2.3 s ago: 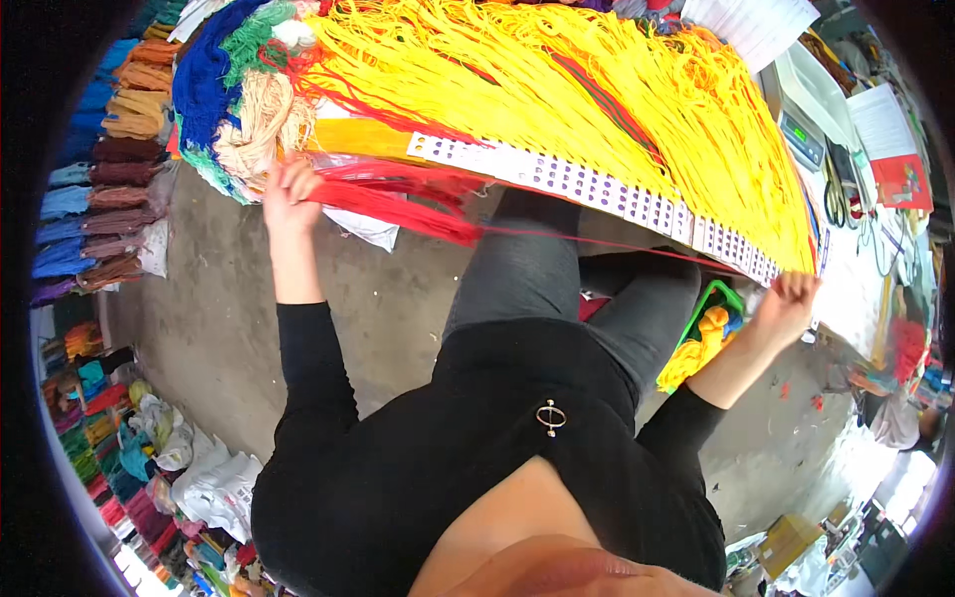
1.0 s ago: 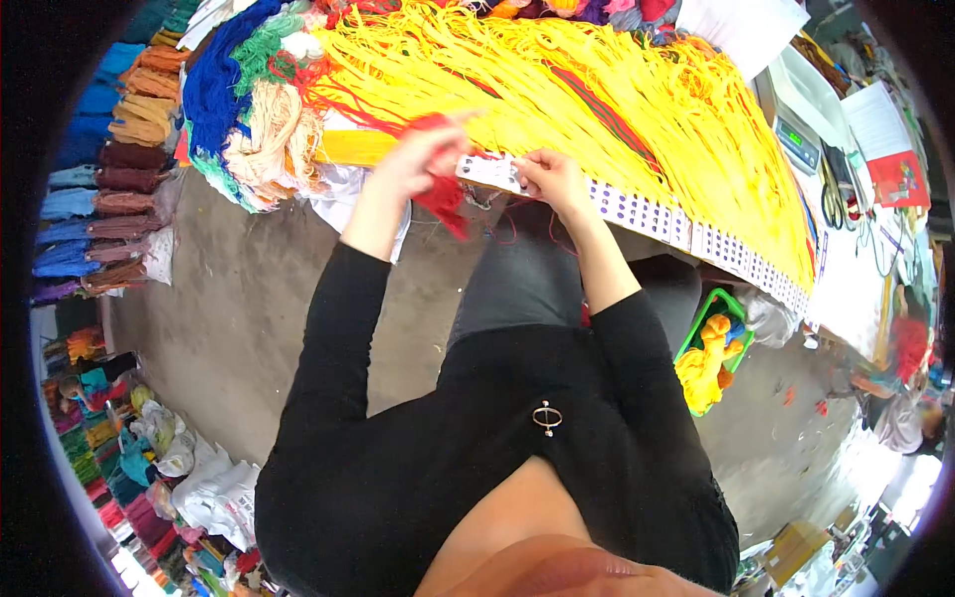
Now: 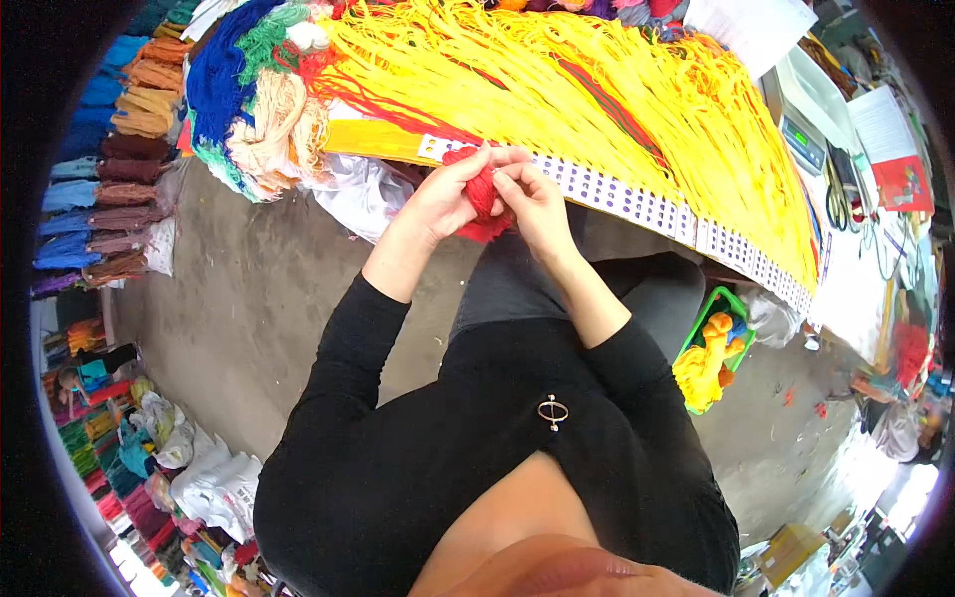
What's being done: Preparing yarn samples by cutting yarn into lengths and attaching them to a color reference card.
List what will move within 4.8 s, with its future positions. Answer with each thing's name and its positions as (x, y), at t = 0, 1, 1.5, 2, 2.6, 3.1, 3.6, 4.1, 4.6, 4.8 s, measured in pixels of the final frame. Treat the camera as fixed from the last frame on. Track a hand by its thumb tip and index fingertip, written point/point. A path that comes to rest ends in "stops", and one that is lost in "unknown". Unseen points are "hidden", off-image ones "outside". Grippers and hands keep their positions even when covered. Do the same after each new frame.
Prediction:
red yarn bundle: (479, 194) (385, 181) (489, 190) (445, 173) (388, 163) (488, 200) (499, 195) (490, 191) (407, 204) (465, 192)
red yarn strand: hidden (664, 260) (533, 161) (497, 148) (454, 132) hidden hidden hidden hidden hidden
red yarn strand: hidden hidden hidden hidden hidden hidden hidden (517, 183) (650, 258) (690, 275)
left hand: (483, 143)/(522, 157) (412, 136)/(437, 128) (524, 160)/(532, 164) (443, 97)/(461, 98) (328, 79)/(340, 80) (494, 147)/(535, 164) (499, 142)/(547, 163) (473, 127)/(516, 143) (328, 132)/(361, 112) (487, 138)/(511, 143)
right hand: (497, 178)/(492, 183) (694, 202)/(692, 196) (545, 156)/(547, 159) (538, 161)/(541, 168) (540, 157)/(536, 169) (508, 184)/(502, 188) (527, 185)/(520, 192) (534, 194)/(527, 203) (818, 289)/(811, 294) (624, 178)/(626, 167)

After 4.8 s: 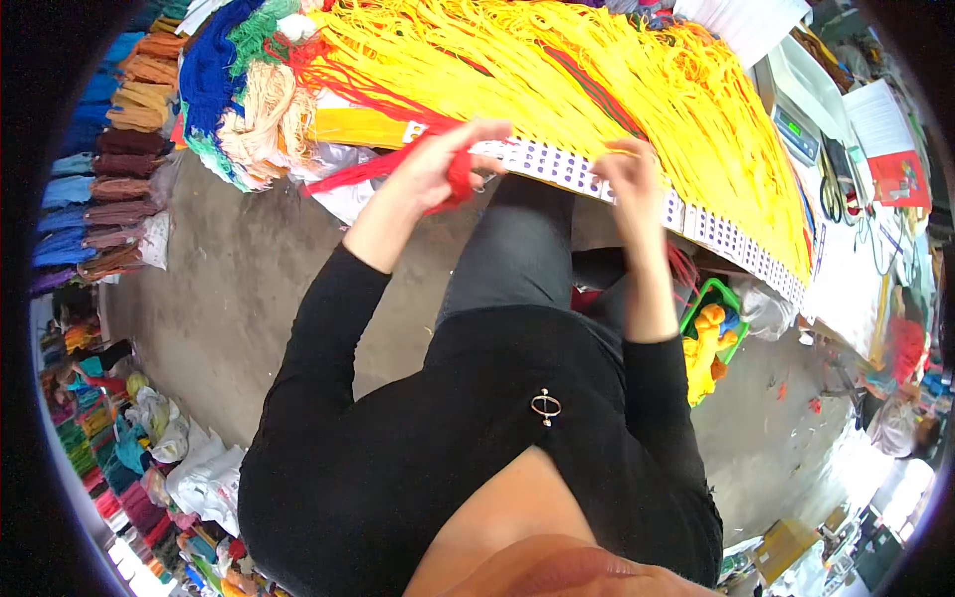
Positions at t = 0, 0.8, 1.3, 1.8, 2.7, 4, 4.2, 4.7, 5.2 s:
red yarn bundle: (451, 175) (475, 173) (459, 170) (421, 160) (465, 175) (495, 168) (456, 158) (407, 144) (492, 196)
red yarn strand: (679, 261) (645, 257) (517, 140) hidden hidden hidden hidden hidden hidden
red yarn strand: hidden hidden hidden hidden (523, 204) (546, 155) (513, 139) (482, 127) hidden
left hand: (473, 120)/(499, 126) (503, 126)/(503, 138) (486, 121)/(482, 131) (435, 116)/(464, 122) (460, 122)/(490, 172) (535, 144)/(533, 154) (467, 89)/(483, 85) (352, 70)/(364, 70) (509, 147)/(545, 163)
right hand: (612, 161)/(614, 151) (541, 147)/(541, 154) (543, 148)/(543, 159) (511, 169)/(508, 166) (582, 181)/(570, 182) (552, 147)/(553, 155) (552, 152)/(554, 160) (552, 150)/(551, 159) (515, 181)/(509, 185)

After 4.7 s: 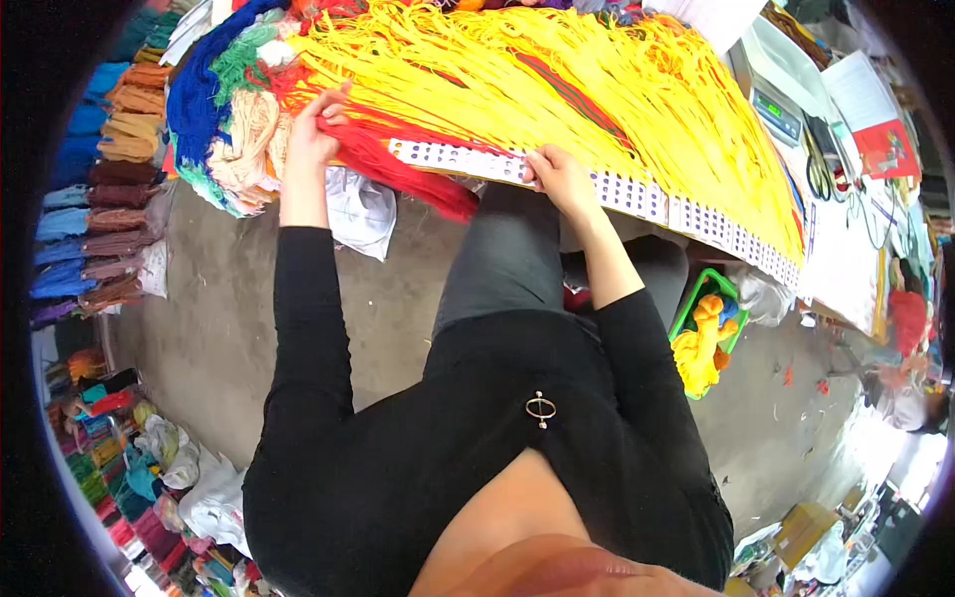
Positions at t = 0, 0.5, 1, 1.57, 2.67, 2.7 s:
red yarn bundle: (385, 164) (468, 207) (471, 197) (409, 196) (443, 176) (448, 181)
red yarn strand: hidden hidden (499, 174) (620, 242) (506, 153) (505, 155)
left hand: (326, 97)/(337, 96) (479, 158)/(517, 169) (455, 139)/(501, 151) (371, 131)/(404, 114) (449, 114)/(467, 106) (466, 120)/(483, 113)
right hand: (526, 156)/(525, 165) (489, 190)/(485, 194) (512, 192)/(504, 204) (760, 222)/(757, 219) (540, 160)/(542, 166) (541, 160)/(542, 166)

